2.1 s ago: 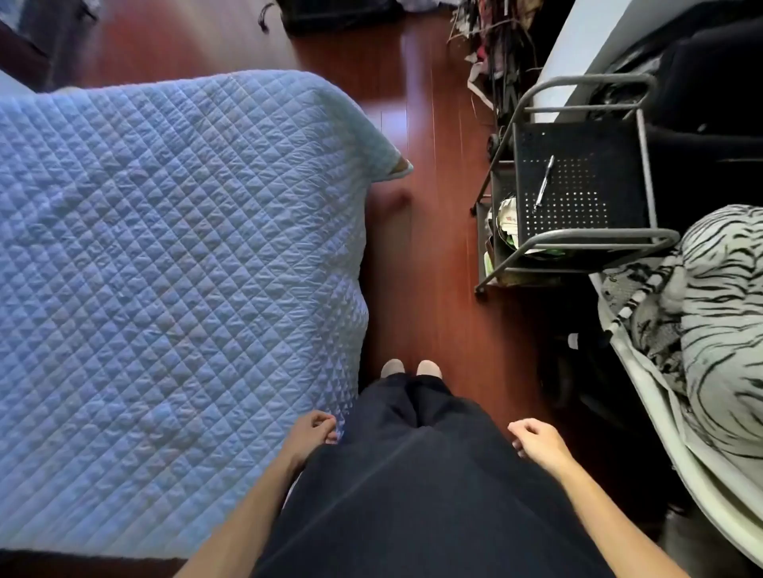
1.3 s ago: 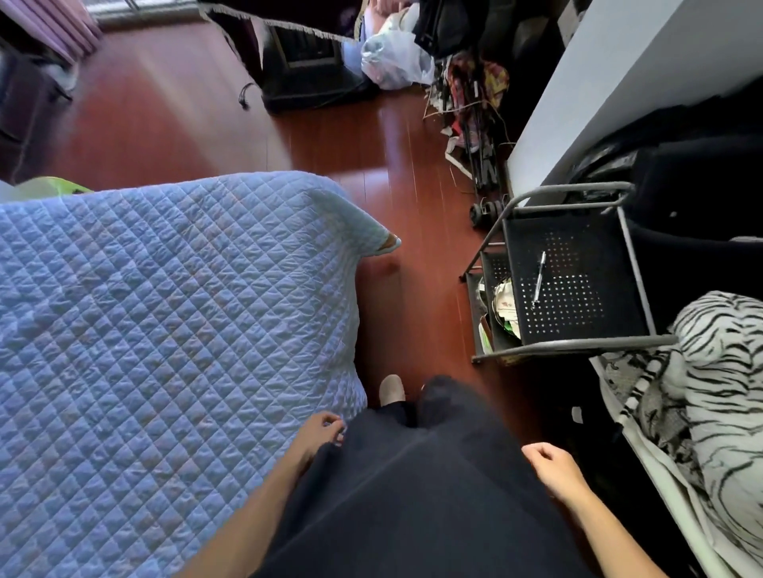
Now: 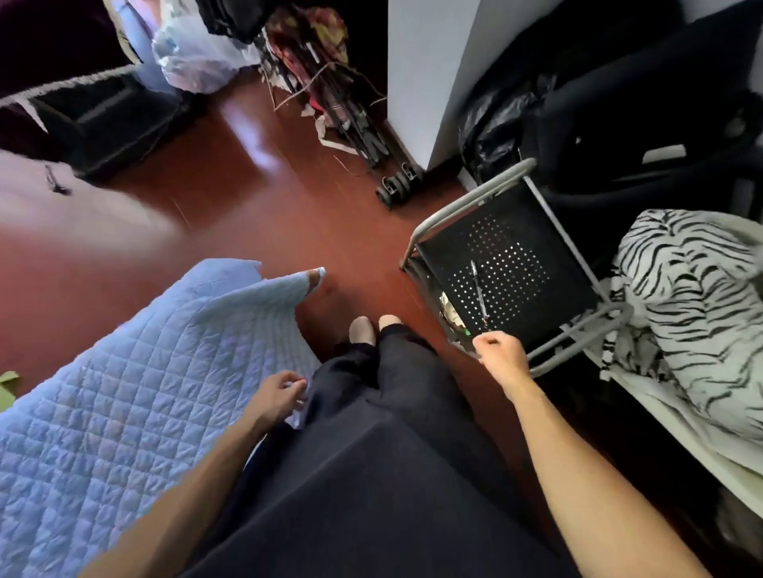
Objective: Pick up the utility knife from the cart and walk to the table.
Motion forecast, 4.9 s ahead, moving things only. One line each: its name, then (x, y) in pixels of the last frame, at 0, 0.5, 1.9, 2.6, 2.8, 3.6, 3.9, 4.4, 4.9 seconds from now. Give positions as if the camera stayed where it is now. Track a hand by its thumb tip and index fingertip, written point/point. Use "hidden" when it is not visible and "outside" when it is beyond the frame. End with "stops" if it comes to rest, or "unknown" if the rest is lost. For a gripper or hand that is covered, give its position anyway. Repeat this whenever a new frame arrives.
clear pen barrel with dark grip: (480, 298) (479, 282) (415, 294) (332, 169) (290, 124) (77, 4) outside outside outside
clear pen cap with clip: (473, 269) (474, 267) (398, 270) (312, 145) (270, 94) outside outside outside outside
left hand: (298, 387)/(304, 390) (329, 368)/(331, 375) (276, 399)/(285, 402) (211, 343)/(207, 343) (167, 245)/(169, 241) (113, 223)/(126, 210) (18, 180)/(3, 166) outside outside
right hand: (477, 345)/(472, 346) (477, 285)/(482, 286) (407, 294)/(410, 293) (307, 153)/(306, 150) (264, 102)/(269, 106) outside outside outside outside

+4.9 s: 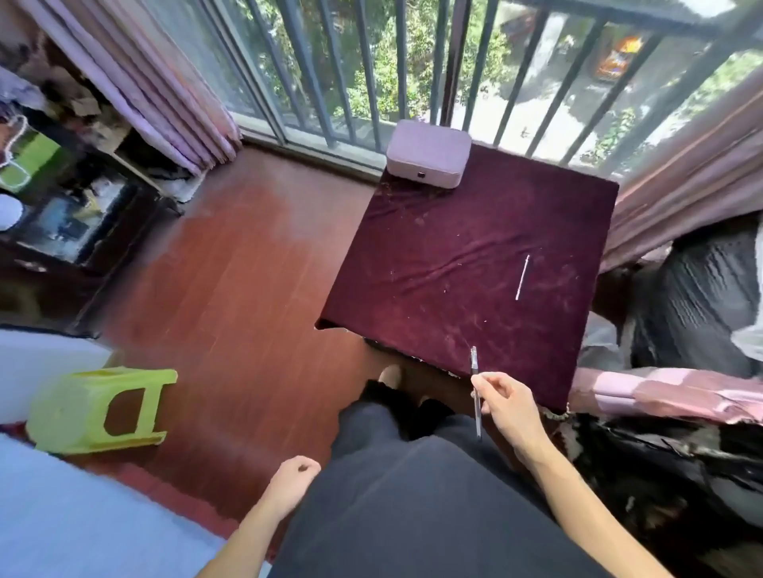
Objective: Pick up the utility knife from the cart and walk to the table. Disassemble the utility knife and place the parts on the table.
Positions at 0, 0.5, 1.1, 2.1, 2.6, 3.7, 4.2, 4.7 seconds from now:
clear pen barrel with dark grip: (477, 399) (459, 363) (445, 328) (438, 307) (439, 305) (440, 303) (432, 293) (420, 284)
clear pen cap with clip: (475, 358) (469, 325) (446, 299) (446, 298) (447, 298) (447, 297) (452, 271) (440, 241)
small metal pen tip cone: hidden hidden hidden hidden hidden hidden (435, 288) (422, 279)
left hand: (313, 478)/(320, 487) (386, 332)/(389, 337) (441, 314)/(443, 315) (439, 305)/(444, 304) (443, 299)/(449, 307) (441, 297)/(450, 304) (433, 290)/(442, 304) (421, 285)/(432, 282)
right hand: (476, 381)/(471, 386) (462, 346)/(459, 349) (442, 321)/(448, 314) (452, 298)/(448, 295) (449, 301)/(445, 300) (449, 300)/(445, 300) (457, 269)/(454, 271) (444, 239)/(442, 239)

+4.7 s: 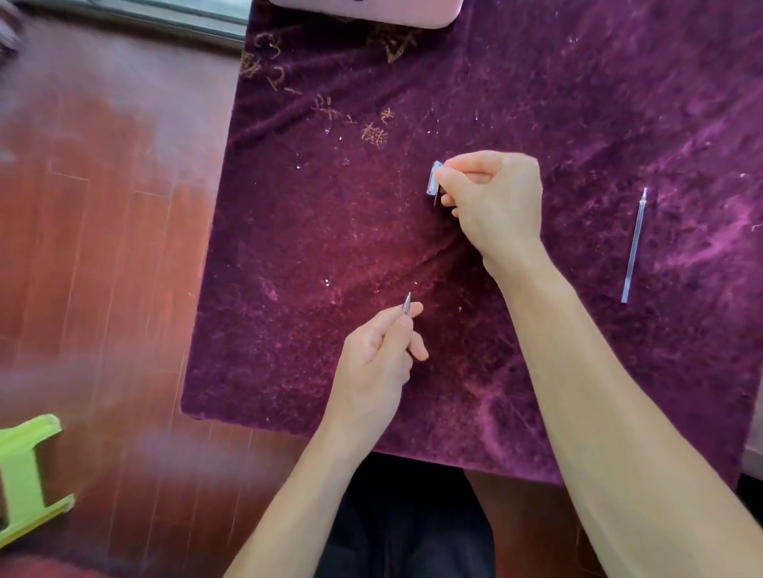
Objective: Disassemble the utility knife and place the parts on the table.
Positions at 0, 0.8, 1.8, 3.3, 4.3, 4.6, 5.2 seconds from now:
clear pen barrel with dark grip: (403, 317) (422, 314) (476, 348) (478, 342) (456, 296) (446, 279) (438, 277)
small metal pen tip cone: (407, 303) (428, 298) (484, 340) (486, 329) (498, 203) (482, 179) (474, 187)
thin pen ink refill: hidden hidden hidden hidden (463, 280) (452, 263) (444, 260)
left hand: (404, 315)/(436, 311) (423, 314)/(437, 311) (472, 350)/(484, 360) (470, 342)/(486, 352) (452, 297)/(460, 305) (444, 280)/(452, 285) (435, 278)/(445, 285)
right hand: (444, 171)/(439, 173) (486, 198)/(475, 196) (490, 329)/(475, 336) (494, 322)/(484, 322) (506, 206)/(502, 201) (486, 184)/(483, 179) (479, 190)/(473, 182)

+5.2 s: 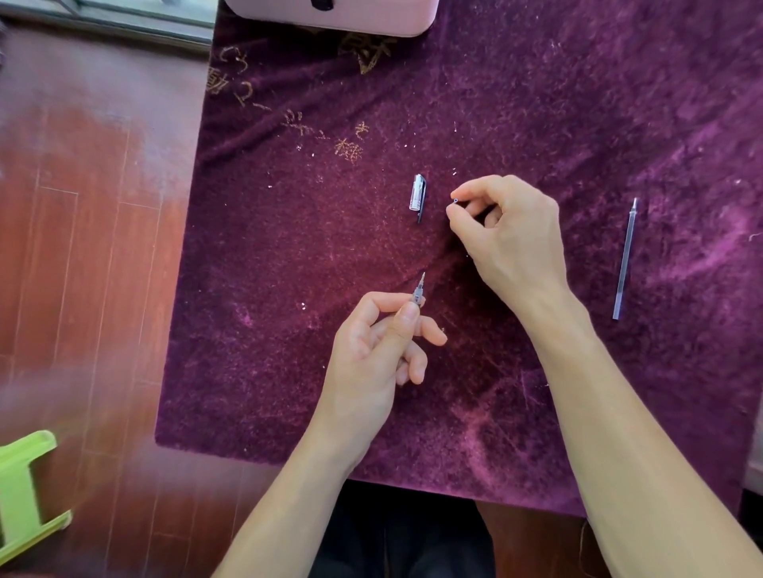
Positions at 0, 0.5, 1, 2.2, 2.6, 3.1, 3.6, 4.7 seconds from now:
clear pen barrel with dark grip: (415, 303) (420, 311) (436, 355) (453, 352) (463, 353) (479, 346) (485, 339) (488, 352)
thin pen ink refill: (421, 285) (427, 293) (444, 339) (478, 308) (537, 252) (670, 269) (669, 278) (661, 279)
left hand: (410, 305)/(422, 310) (415, 314)/(429, 315) (429, 357)/(445, 364) (446, 358)/(456, 357) (456, 359)/(468, 362) (477, 351)/(485, 357) (479, 345)/(492, 349) (486, 361)/(492, 359)
right hand: (459, 205)/(454, 197) (482, 258)/(472, 247) (454, 349)/(439, 344) (496, 251)/(490, 260) (571, 181)/(560, 194) (688, 206)/(686, 209) (679, 220)/(673, 215) (637, 207)/(639, 220)

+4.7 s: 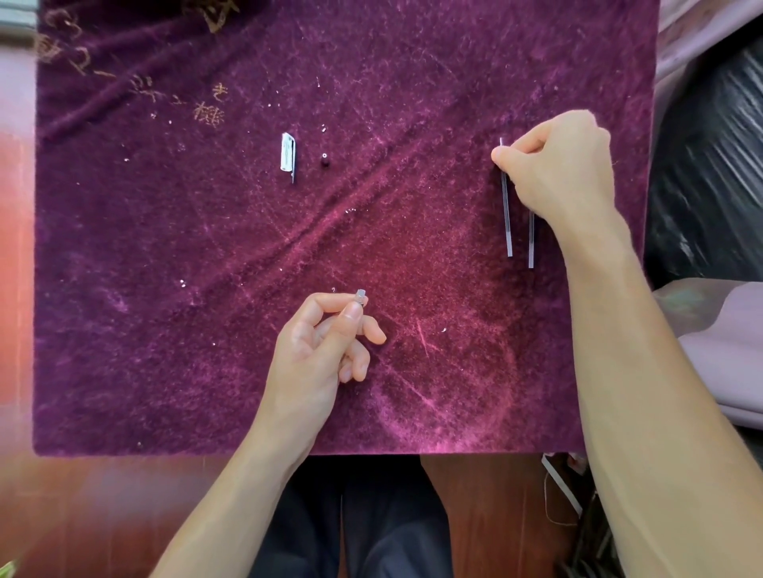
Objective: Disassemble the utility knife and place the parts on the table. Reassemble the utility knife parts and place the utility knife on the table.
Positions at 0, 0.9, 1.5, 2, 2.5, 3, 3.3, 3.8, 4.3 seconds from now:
clear pen barrel with dark grip: (360, 299) (328, 306) (317, 315) (316, 320) (313, 320) (306, 309) (303, 305) (299, 297) (279, 272)
thin pen ink refill: (505, 199) (385, 253) (369, 261) (338, 266) (324, 290) (310, 292) (308, 290) (304, 284) (282, 256)
left hand: (356, 307)/(369, 307) (322, 314)/(335, 315) (310, 322)/(321, 325) (307, 327)/(320, 329) (303, 327)/(316, 328) (296, 317)/(308, 317) (291, 312)/(306, 314) (290, 305)/(306, 305) (272, 276)/(288, 278)
right hand: (501, 147)/(507, 161) (426, 218)/(409, 227) (413, 225)/(399, 232) (368, 212)/(360, 217) (352, 242)/(343, 249) (328, 280)/(315, 281) (325, 289)/(309, 289) (320, 288)/(302, 290) (326, 163)/(332, 147)

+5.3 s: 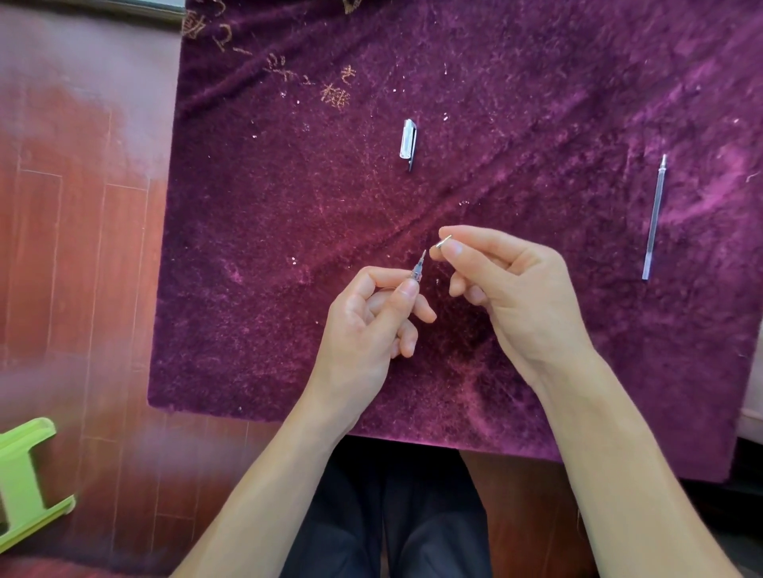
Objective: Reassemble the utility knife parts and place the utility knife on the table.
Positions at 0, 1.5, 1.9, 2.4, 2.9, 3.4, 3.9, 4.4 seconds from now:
clear pen barrel with dark grip: (415, 278) (411, 303) (414, 308) (415, 306) (419, 308) (423, 307) (419, 301) (407, 294)
small metal pen tip cone: (444, 242) (419, 284) (423, 290) (423, 287) (426, 288) (430, 292) (424, 291) (412, 283)
left hand: (408, 283)/(417, 286) (403, 308)/(415, 313) (405, 312)/(420, 317) (405, 309)/(423, 316) (411, 313)/(427, 315) (416, 313)/(432, 318) (411, 306)/(426, 311) (401, 295)/(416, 300)
right hand: (452, 247)/(444, 236) (428, 291)/(414, 287) (437, 290)/(418, 300) (431, 293)/(415, 298) (441, 284)/(417, 285) (441, 286)/(418, 287) (429, 286)/(415, 289) (419, 276)/(403, 277)

